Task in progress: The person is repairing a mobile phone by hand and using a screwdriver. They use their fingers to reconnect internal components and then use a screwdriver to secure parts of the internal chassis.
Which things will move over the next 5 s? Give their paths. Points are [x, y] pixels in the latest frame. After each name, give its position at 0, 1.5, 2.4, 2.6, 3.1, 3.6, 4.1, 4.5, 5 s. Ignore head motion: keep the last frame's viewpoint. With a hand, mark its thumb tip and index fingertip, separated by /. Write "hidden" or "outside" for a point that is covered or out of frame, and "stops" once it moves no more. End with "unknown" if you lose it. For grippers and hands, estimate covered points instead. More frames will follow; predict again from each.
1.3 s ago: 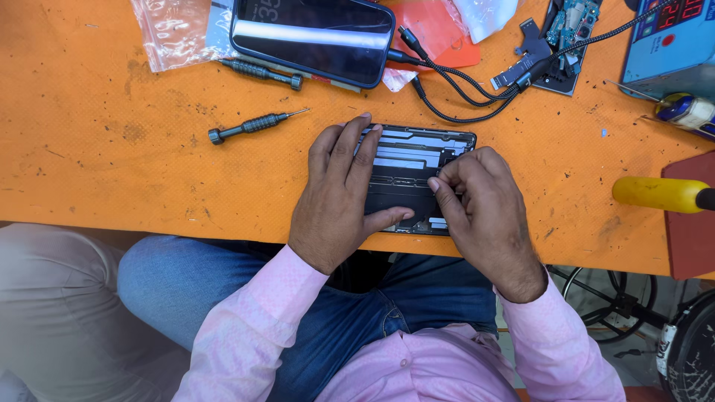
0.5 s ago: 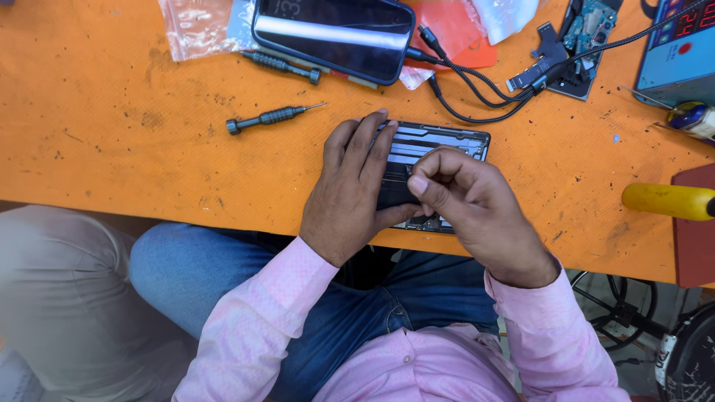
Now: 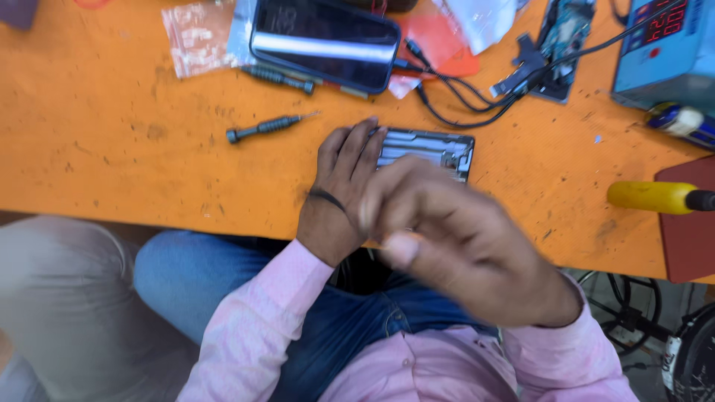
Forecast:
flat black adhesive strip: [327, 198] hidden [520, 153] stops
opened foldable phone chassis: [419, 156] [419, 156] [405, 160] [404, 161] [405, 165] [405, 166] [405, 168] stops
left hand: [393, 187]/[383, 125] [363, 217]/[352, 159] [366, 221]/[351, 158] stops
right hand: [400, 253]/[411, 261] [523, 154]/[530, 136] [466, 196]/[451, 176] [465, 198]/[449, 175] [462, 192]/[452, 173] [464, 197]/[444, 173] [460, 190]/[441, 166] [459, 189]/[439, 172] [470, 153]/[466, 144]

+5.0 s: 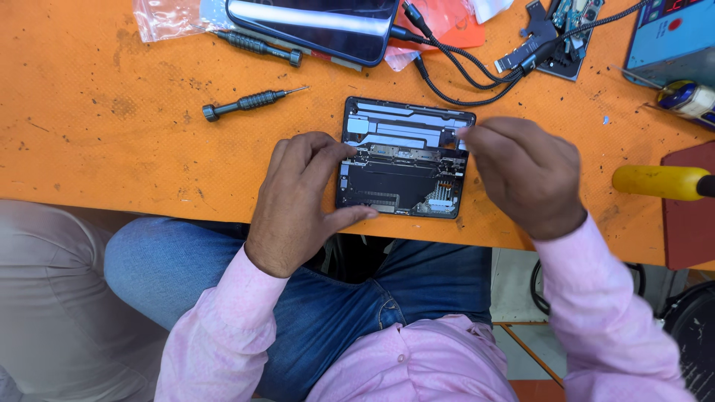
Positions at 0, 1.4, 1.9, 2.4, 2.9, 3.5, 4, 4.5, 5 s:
curled black adhesive strip: hidden [390, 169] [348, 163] [280, 174] [448, 260] [508, 189] [563, 126] stops
left hand: [368, 214]/[349, 147] [370, 159]/[360, 158] [316, 150]/[302, 151] [252, 173]/[235, 173] [427, 284]/[442, 265] [403, 218]/[397, 190] [403, 221]/[396, 192] [404, 220]/[400, 185] [401, 220]/[400, 184]
right hand: [473, 140]/[469, 130] [436, 214]/[450, 154] [432, 212]/[446, 154] [434, 214]/[458, 157] [465, 260]/[455, 254] [528, 143]/[525, 131] [471, 171]/[452, 150] [454, 171]/[438, 145] [428, 135]/[437, 125]

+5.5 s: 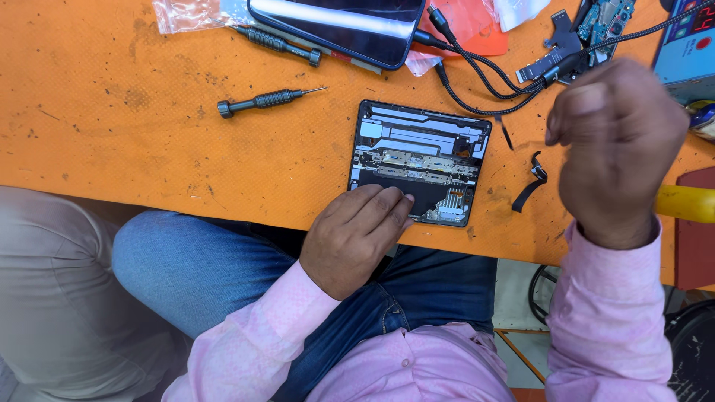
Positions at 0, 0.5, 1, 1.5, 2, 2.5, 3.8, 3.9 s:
thin black adhesive thread: [505, 134] [521, 118] stops
right hand: [548, 103]/[566, 113] [392, 163]/[364, 135] [442, 160]/[431, 147] [501, 149]/[511, 142] [483, 185]/[464, 162] [475, 176]/[462, 158] [436, 167]/[435, 157] [434, 166]/[434, 156]

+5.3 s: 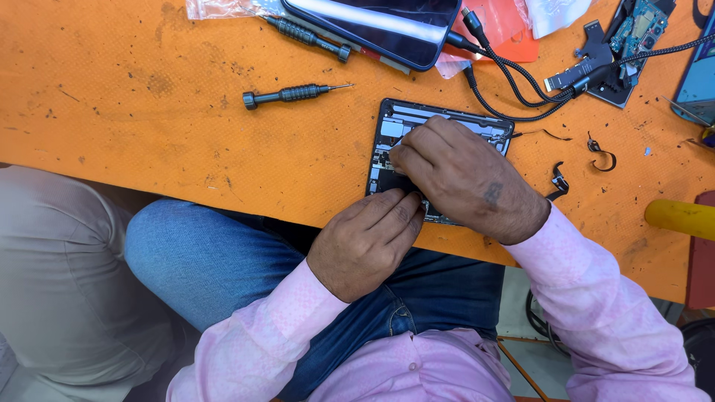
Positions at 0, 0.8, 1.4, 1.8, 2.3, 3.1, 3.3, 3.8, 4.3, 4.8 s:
left hand: [407, 237]/[419, 208] [409, 216]/[404, 199] [396, 206]/[377, 178] [397, 207]/[375, 178] [396, 210]/[374, 179] [398, 208]/[366, 163] [395, 210]/[364, 161] stops
right hand: [410, 176]/[398, 157] [443, 187]/[449, 172] [590, 180]/[597, 174] [475, 181]/[477, 166] [475, 169]/[480, 163] [541, 161]/[560, 149] [431, 178]/[437, 159] [402, 172]/[392, 154] [401, 170]/[398, 155] [406, 176]/[387, 152]

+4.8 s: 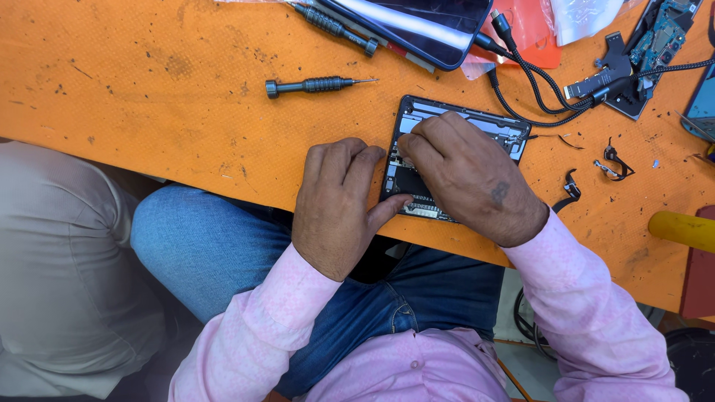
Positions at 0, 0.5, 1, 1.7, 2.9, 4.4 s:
right hand: [420, 168]/[403, 143] [549, 157]/[556, 154] [408, 168]/[409, 145] [408, 173]/[393, 145] [407, 147]/[388, 120] [403, 167]/[397, 147]

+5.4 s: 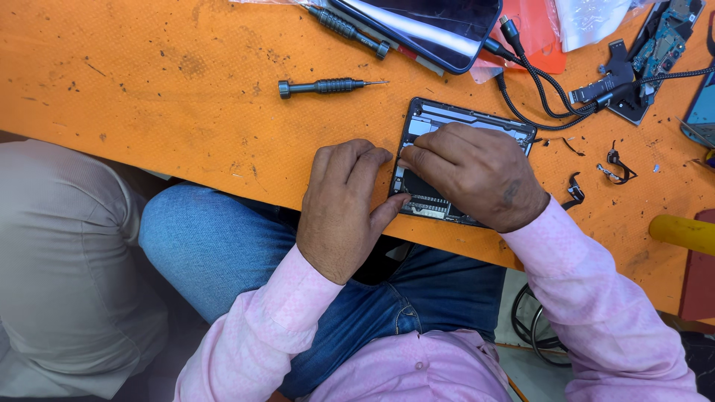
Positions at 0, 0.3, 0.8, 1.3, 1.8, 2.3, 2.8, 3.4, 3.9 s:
right hand: [419, 169]/[407, 152] [420, 173]/[408, 156] [422, 173]/[403, 153] [426, 173]/[406, 156] [422, 168]/[410, 154] [425, 186]/[406, 159] [457, 136]/[464, 127] [540, 194]/[548, 168] [486, 180]/[491, 167]

